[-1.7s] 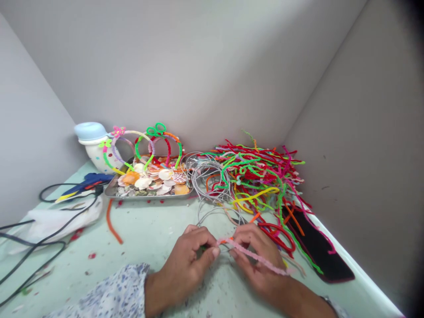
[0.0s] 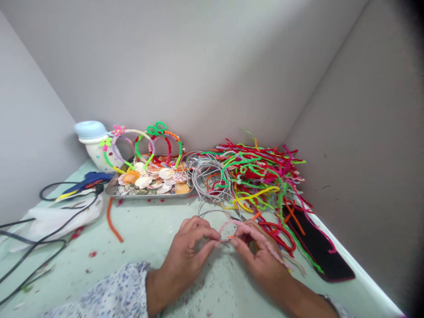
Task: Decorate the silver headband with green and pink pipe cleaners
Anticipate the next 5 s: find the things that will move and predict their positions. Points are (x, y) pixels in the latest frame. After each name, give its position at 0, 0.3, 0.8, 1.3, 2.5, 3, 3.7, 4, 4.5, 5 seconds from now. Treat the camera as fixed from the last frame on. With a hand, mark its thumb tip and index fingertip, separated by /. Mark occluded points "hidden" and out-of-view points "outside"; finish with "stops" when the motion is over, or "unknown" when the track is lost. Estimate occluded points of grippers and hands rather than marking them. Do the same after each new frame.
light pink pipe cleaner: (252, 230) (258, 233) (258, 234) (254, 227) (246, 222) (242, 220) (237, 233) (237, 232) (238, 234) (232, 249)
left hand: (216, 241)/(220, 240) (217, 241)/(219, 239) (218, 241)/(220, 240) (219, 241)/(219, 242) (217, 242)/(218, 247) (219, 243)/(220, 247) (216, 240)/(218, 252) (217, 241)/(218, 253) (216, 238)/(220, 246) (218, 242)/(222, 249)

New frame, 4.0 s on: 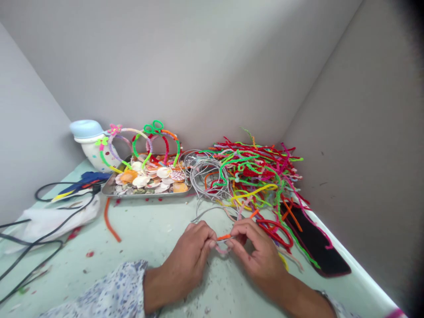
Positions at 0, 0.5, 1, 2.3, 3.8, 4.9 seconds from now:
silver wire headband: (215, 208) (214, 208) (216, 208) (216, 204) (228, 206) (222, 203)
light pink pipe cleaner: (235, 230) (235, 231) (230, 247) (228, 264) (245, 261) (245, 264)
left hand: (214, 239)/(216, 251) (213, 236)/(218, 244) (216, 240)/(220, 247) (211, 234)/(217, 239) stops
right hand: (231, 238)/(232, 240) (233, 236)/(234, 236) (235, 237)/(235, 235) (232, 277)/(228, 265) (220, 239)/(216, 238) (232, 220)/(234, 233)

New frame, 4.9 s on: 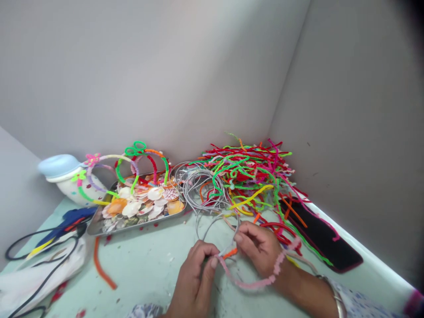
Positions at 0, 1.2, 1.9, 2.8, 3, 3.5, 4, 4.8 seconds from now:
light pink pipe cleaner: (257, 286) (259, 293) (258, 290) (245, 261) (243, 250) (229, 239) (235, 237) (232, 233)
left hand: (216, 258)/(221, 263) (218, 263)/(223, 272) (216, 262)/(218, 266) stops
right hand: (235, 235)/(240, 248) (234, 230)/(235, 242) (232, 230)/(233, 241) (232, 231)/(235, 247) (232, 233)/(236, 248) (231, 233)/(231, 248) stops

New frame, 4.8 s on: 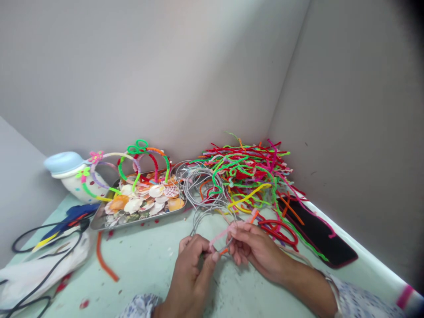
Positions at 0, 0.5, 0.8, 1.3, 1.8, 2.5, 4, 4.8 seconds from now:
light pink pipe cleaner: (230, 229) (229, 228) (227, 223) (227, 220) (227, 217) (226, 213) (232, 220) (231, 227)
left hand: (215, 251)/(216, 260) (216, 249)/(215, 259) (213, 248)/(215, 258) (213, 248)/(215, 252) (211, 249)/(216, 250) (214, 249)/(216, 245) (216, 250)/(219, 251) (217, 251)/(220, 254)
right hand: (229, 228)/(228, 242) (229, 228)/(231, 238) (229, 229)/(231, 239) (230, 227)/(231, 237) (232, 223)/(233, 232) (231, 222)/(233, 234) (231, 224)/(231, 236) (230, 224)/(231, 237)

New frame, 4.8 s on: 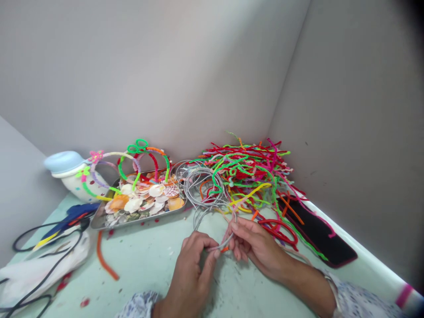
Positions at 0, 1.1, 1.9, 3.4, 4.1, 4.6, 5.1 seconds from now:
light pink pipe cleaner: (231, 226) (226, 256) (239, 250) (250, 284) (228, 233) (219, 216) (219, 216)
left hand: (217, 250)/(220, 253) (205, 241)/(208, 247) (205, 241)/(207, 244) (214, 249)/(215, 250) (214, 251)/(216, 255) (217, 253)/(215, 259) (217, 253)/(215, 260)
right hand: (230, 224)/(231, 236) (232, 266)/(228, 258) (227, 261)/(220, 260) (232, 241)/(223, 238) (232, 244)/(224, 242) (230, 252)/(226, 247) (229, 251)/(225, 249)

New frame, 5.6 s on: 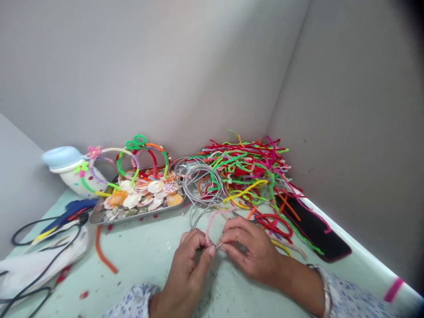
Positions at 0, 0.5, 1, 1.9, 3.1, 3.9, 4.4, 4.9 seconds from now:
light pink pipe cleaner: (217, 212) (217, 212) (218, 209) (217, 209) (219, 212) (221, 241) (219, 245) (221, 249)
left hand: (213, 246)/(212, 255) (213, 243)/(213, 251) (208, 246)/(215, 248) (211, 243)/(216, 241) (213, 243)/(212, 239) (213, 245)/(216, 250) (211, 241)/(214, 249) (211, 241)/(215, 252)
right hand: (225, 245)/(222, 243) (225, 243)/(223, 242) (226, 238)/(223, 236) stops

